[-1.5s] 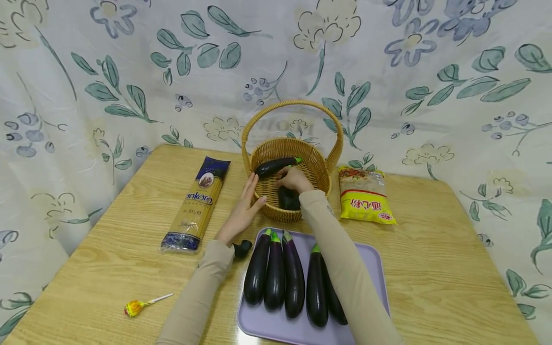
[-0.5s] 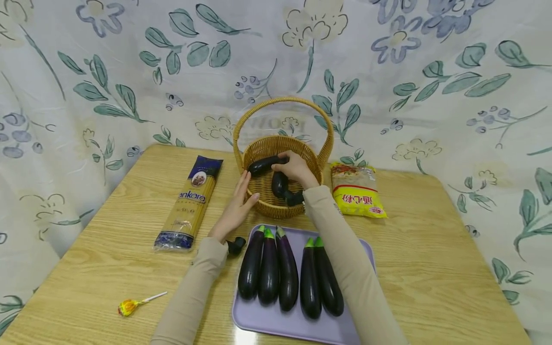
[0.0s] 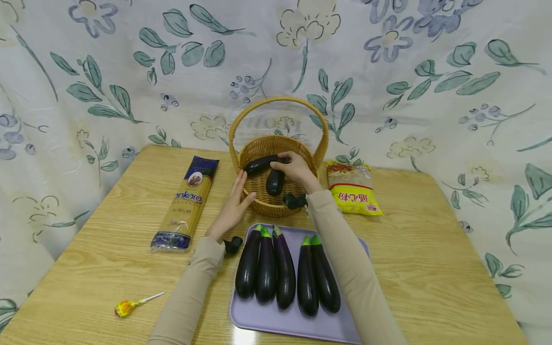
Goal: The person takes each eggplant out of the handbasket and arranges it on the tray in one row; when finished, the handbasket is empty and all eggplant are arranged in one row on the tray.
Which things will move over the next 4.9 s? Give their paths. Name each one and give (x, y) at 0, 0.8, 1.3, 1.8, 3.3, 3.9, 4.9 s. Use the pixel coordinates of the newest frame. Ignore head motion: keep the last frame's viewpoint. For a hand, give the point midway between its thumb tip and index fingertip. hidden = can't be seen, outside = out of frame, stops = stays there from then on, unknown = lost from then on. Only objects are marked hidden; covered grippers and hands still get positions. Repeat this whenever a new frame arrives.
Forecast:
dark purple eggplant: (276, 179) (289, 182) (302, 188) (315, 201) (340, 245) (341, 261) (342, 271)
right hand: (269, 159) (281, 162) (294, 167) (306, 180) (327, 226) (328, 241) (326, 252)

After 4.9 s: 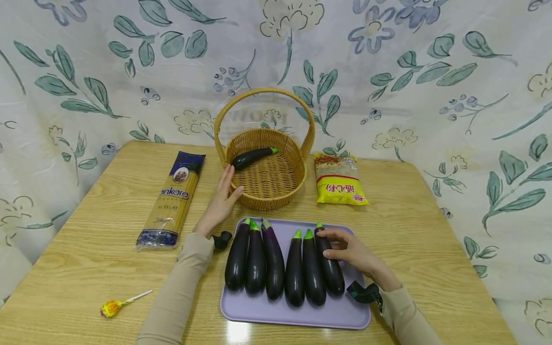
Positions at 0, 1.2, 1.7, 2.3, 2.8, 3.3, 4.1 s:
right hand: (315, 244) (321, 228) (316, 212) (295, 182) (285, 168) (278, 159) (267, 155)

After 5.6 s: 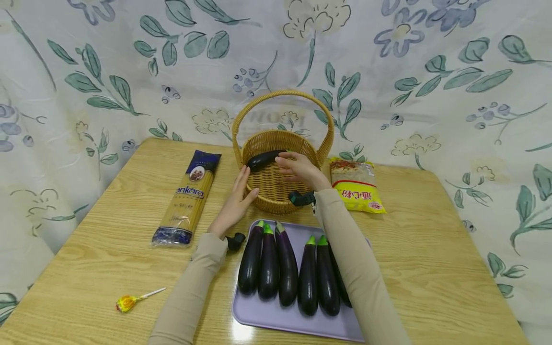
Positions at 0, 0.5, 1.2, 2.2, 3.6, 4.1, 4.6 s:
dark purple eggplant: (266, 159) (265, 159) (265, 160) (262, 160) (257, 155) (254, 164) (255, 161)
right hand: (273, 157) (273, 156) (273, 153) (265, 150) (252, 143) (247, 152) (246, 151)

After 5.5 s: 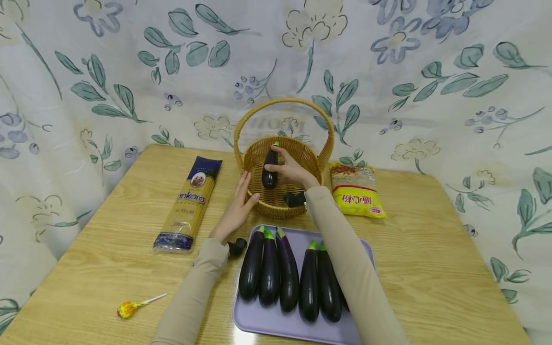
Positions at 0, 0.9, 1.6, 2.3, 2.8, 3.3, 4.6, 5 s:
dark purple eggplant: (271, 168) (286, 168) (297, 175) (309, 188) (317, 197) (324, 204) (344, 225) (351, 235)
right hand: (263, 156) (279, 155) (292, 162) (304, 176) (311, 185) (318, 193) (338, 213) (345, 223)

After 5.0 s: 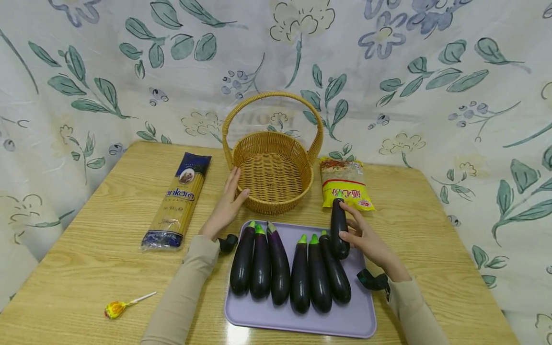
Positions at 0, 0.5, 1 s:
dark purple eggplant: (340, 229) (348, 239) (353, 252)
right hand: (334, 217) (342, 228) (344, 241)

